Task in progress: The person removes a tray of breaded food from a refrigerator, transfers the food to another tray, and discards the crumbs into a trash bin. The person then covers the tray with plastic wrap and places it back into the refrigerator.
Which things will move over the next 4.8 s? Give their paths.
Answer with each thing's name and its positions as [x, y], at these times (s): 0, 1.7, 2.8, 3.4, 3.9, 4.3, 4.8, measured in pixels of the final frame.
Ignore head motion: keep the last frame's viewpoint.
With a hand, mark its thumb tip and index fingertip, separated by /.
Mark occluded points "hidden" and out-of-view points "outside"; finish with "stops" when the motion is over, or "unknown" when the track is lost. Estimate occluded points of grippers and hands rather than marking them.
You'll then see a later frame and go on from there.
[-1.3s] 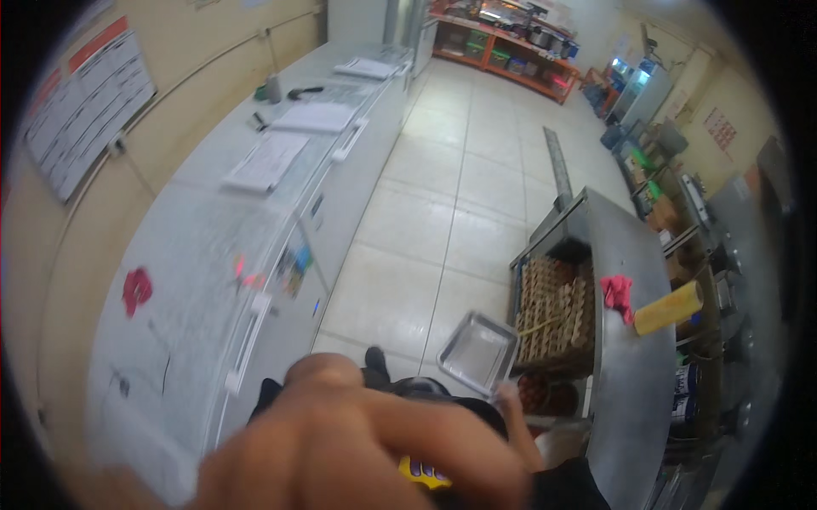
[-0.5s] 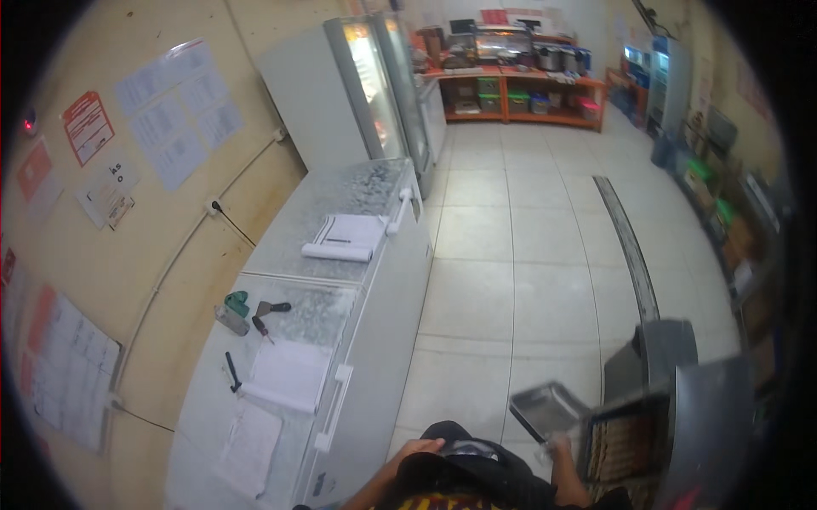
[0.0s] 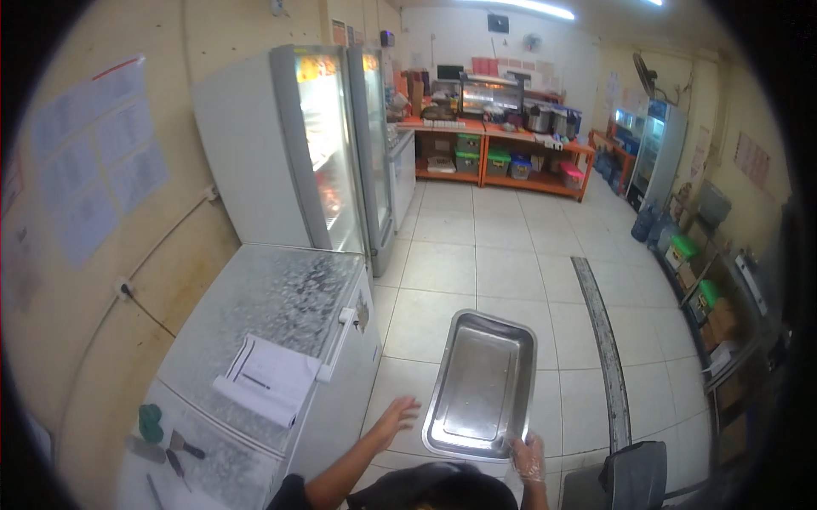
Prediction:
small steel tray: [481, 385] [382, 212] [322, 285] stops
large steel tray: hidden hidden [349, 70] [350, 68] [362, 59] [395, 70] [434, 115]
glass refrigerator door: [374, 153] [374, 153] [424, 110] [421, 113] [417, 103] [418, 97] [375, 159]
clear plastic wrap: hidden hidden hidden hidden [361, 58] [394, 68] [435, 113]
left hand: [408, 397]/[416, 398] [385, 223]/[383, 227] [352, 156]/[348, 155] [346, 72]/[346, 62] [354, 62]/[356, 54] [383, 71]/[387, 65] [438, 116]/[443, 112]
right hand: [515, 436]/[516, 437] [369, 128]/[369, 130] [454, 123]/[454, 124] [458, 127]/[454, 130] [451, 134]/[453, 137] [443, 128]/[444, 126] [436, 123]/[426, 128]

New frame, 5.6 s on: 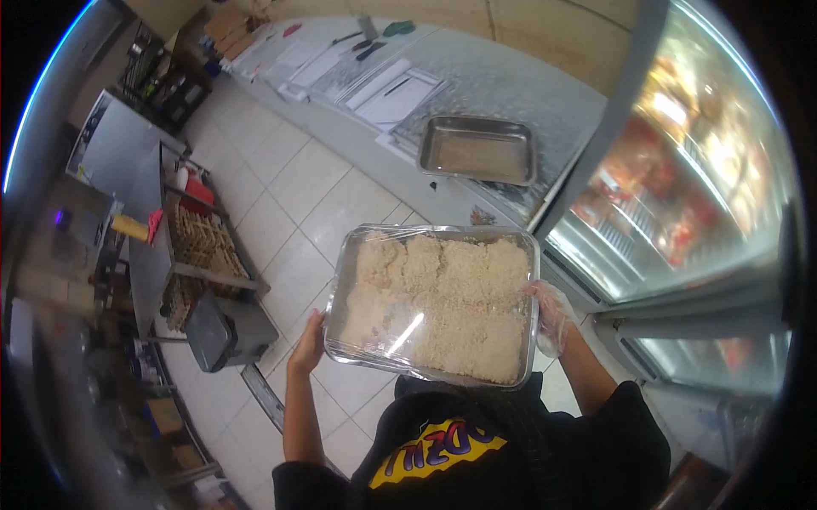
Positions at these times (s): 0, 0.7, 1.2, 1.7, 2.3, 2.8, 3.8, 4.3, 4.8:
large steel tray: [434, 305] [408, 214] [478, 181] [488, 166] [487, 114] [506, 189] [504, 164] stops
clear plastic wrap: [434, 305] [408, 214] [478, 182] [474, 140] [522, 205] hidden hidden hidden hidden
breaded cutlet: [485, 266] [406, 123] [518, 100] [504, 43] stops
breaded cutlet: [423, 261] [392, 163] [480, 132] [501, 97] stops
breaded cutlet: [380, 263] [371, 182] [449, 147] [493, 131] stops
breaded cutlet: [472, 342] [421, 212] [496, 181] [497, 122] stops
breaded cutlet: [383, 324] [354, 204] [432, 155] [462, 106] stops
left hand: [317, 311]/[329, 309] [327, 204]/[340, 213] [407, 153]/[414, 165] [404, 100]/[406, 105] [494, 140]/[497, 156] [456, 130]/[458, 135] [419, 124]/[412, 126] [501, 163]/[497, 164] [445, 139]/[441, 144]
right hand: [526, 284]/[521, 284] [477, 206]/[478, 212] [545, 194]/[550, 209] [556, 184]/[565, 192] [542, 245]/[551, 247] [469, 330]/[470, 335] [564, 148]/[571, 166] [565, 144]/[554, 149] [545, 162]/[571, 177]

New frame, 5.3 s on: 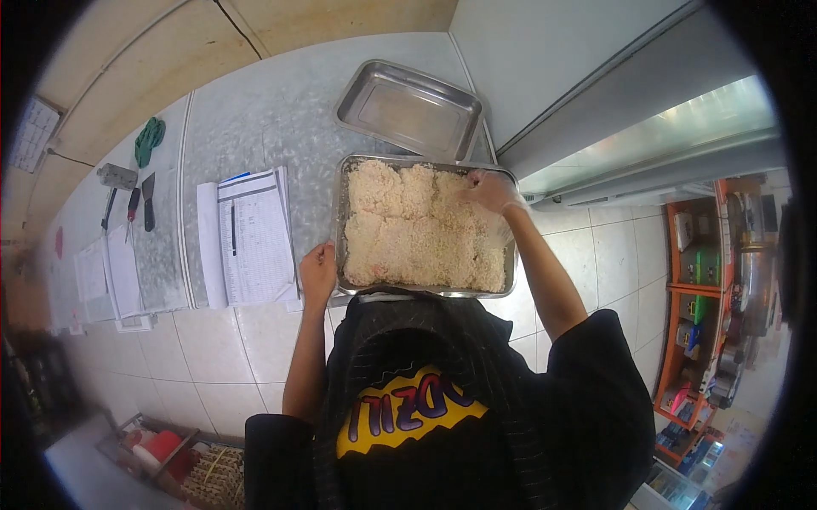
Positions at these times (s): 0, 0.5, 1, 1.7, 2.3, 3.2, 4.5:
breaded cutlet: [462, 194] [457, 205] [466, 207] [391, 106] [383, 103] stops
breaded cutlet: [417, 190] [417, 190] [417, 190] [417, 190] [410, 178] [441, 102] [409, 97]
left hand: [330, 239]/[331, 249] [330, 234]/[330, 237] [327, 228]/[326, 230] [281, 355]/[283, 355] [332, 279]/[325, 275] [324, 155]/[318, 147] [341, 251]/[335, 247]
right hand: [461, 192]/[475, 173] [468, 199]/[472, 186] [489, 192]/[493, 182] [392, 87]/[397, 79] [413, 169]/[428, 162] [440, 89]/[447, 81] [368, 178]/[381, 160]

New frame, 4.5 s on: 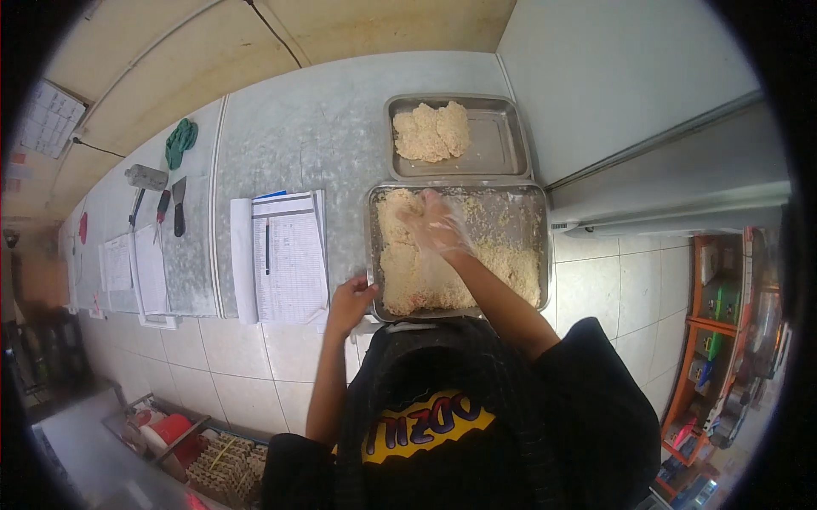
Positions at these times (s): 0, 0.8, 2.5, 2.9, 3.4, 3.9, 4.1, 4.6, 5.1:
breaded cutlet: [403, 217] [459, 173] [496, 140] stops
breaded cutlet: [500, 273] [500, 273] [489, 282] [474, 273] [502, 252] [488, 135] [435, 133] [437, 130] [444, 132]
left hand: [377, 281]/[370, 276] [374, 267]/[367, 267] [367, 257]/[363, 260] [367, 261]/[363, 263] [372, 259]/[361, 256] [315, 314]/[305, 311] [307, 342]/[299, 340] [314, 354]/[308, 353] [364, 274]/[364, 277]
right hand: [409, 211]/[422, 192] [467, 166]/[479, 142] [479, 268]/[481, 239] [457, 273]/[447, 244] [499, 262]/[499, 247] [479, 134]/[478, 118] [434, 126]/[434, 111] [423, 125]/[421, 101] [396, 267]/[402, 243]

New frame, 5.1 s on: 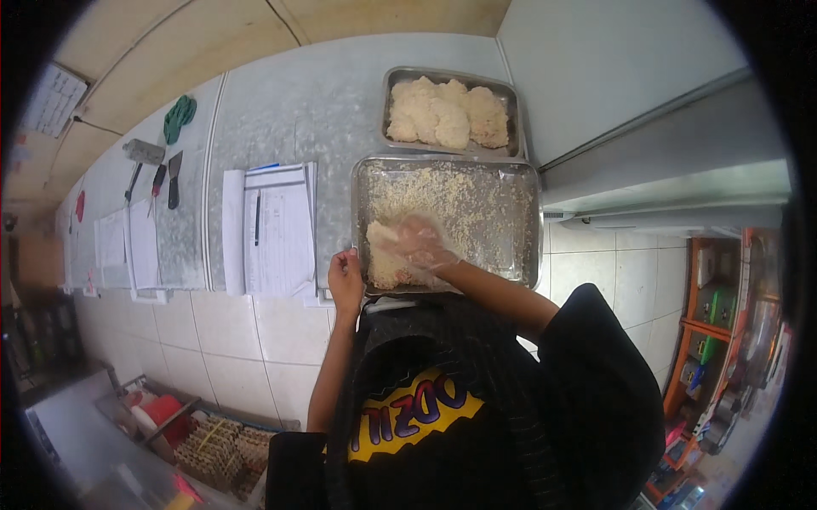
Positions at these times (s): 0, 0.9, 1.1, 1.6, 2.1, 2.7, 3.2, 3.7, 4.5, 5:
large steel tray: [447, 224] [447, 224] [447, 224] [413, 227] [430, 225] [430, 225] [425, 221] [424, 224] [423, 226] [431, 228]
breaded cutlet: [396, 255] [496, 109] [490, 122] [487, 115] stops
loose breadcrumbs: [437, 198] [437, 198] [437, 198] [387, 237] [388, 236] [390, 241] [383, 260] [403, 267] [412, 266] [396, 262]
left hand: [354, 249]/[354, 253] [347, 242]/[350, 247] [347, 243]/[349, 248] [326, 260]/[333, 262] [339, 253]/[344, 259] [338, 258]/[339, 267] [335, 256]/[339, 273] [335, 257]/[339, 274] [339, 258]/[345, 273] [345, 259]/[350, 269]
right hand: [386, 242]/[393, 219] [472, 104]/[481, 88] [474, 110]/[477, 92] [479, 159]/[490, 139] [407, 204]/[416, 176] [399, 199]/[397, 178] [369, 246]/[357, 239] [404, 231]/[397, 218] [427, 275]/[429, 269] [414, 257]/[416, 252]

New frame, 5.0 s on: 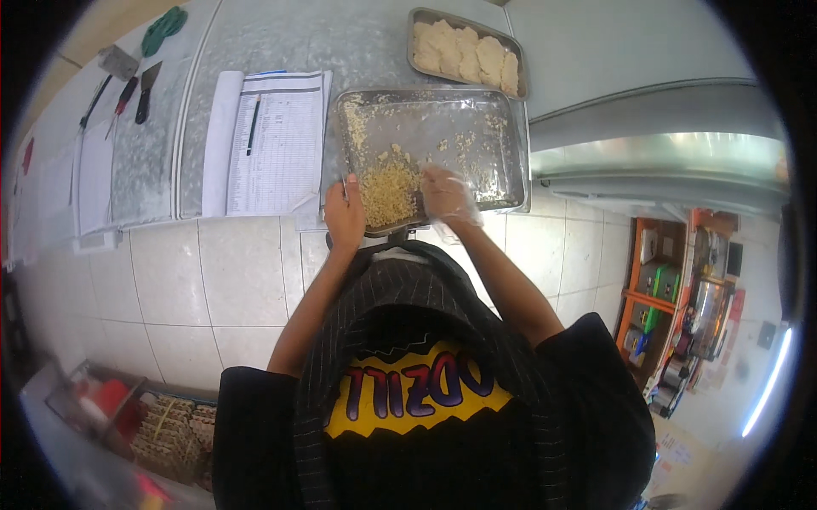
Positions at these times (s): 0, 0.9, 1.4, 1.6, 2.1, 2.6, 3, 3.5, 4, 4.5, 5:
large steel tray: [431, 158] [429, 155] [414, 151] [406, 141] [379, 145] [384, 156] [376, 159] [372, 103] [378, 114] [345, 136] [286, 14]
loose breadcrumbs: [387, 194] [390, 198] [381, 201] [364, 198] [313, 175] [334, 197] [328, 184] [326, 88] [317, 95] stops
left hand: [353, 174]/[352, 189] [367, 206]/[371, 210] [360, 215]/[365, 215] [363, 277]/[365, 264] [466, 203]/[460, 200] [393, 222]/[390, 214] [367, 211]/[375, 210] [330, 113]/[334, 123] [334, 123]/[343, 124] [296, 177]/[313, 182] [379, 237]/[392, 237]
right hand: [424, 179]/[422, 176] [430, 154]/[436, 141] [401, 93]/[386, 76] [410, 87]/[393, 73] [405, 101]/[398, 98] [390, 110]/[389, 105] [387, 118]/[391, 115] [404, 77]/[406, 81] [419, 82]/[412, 86] [370, 88]/[372, 88] outside

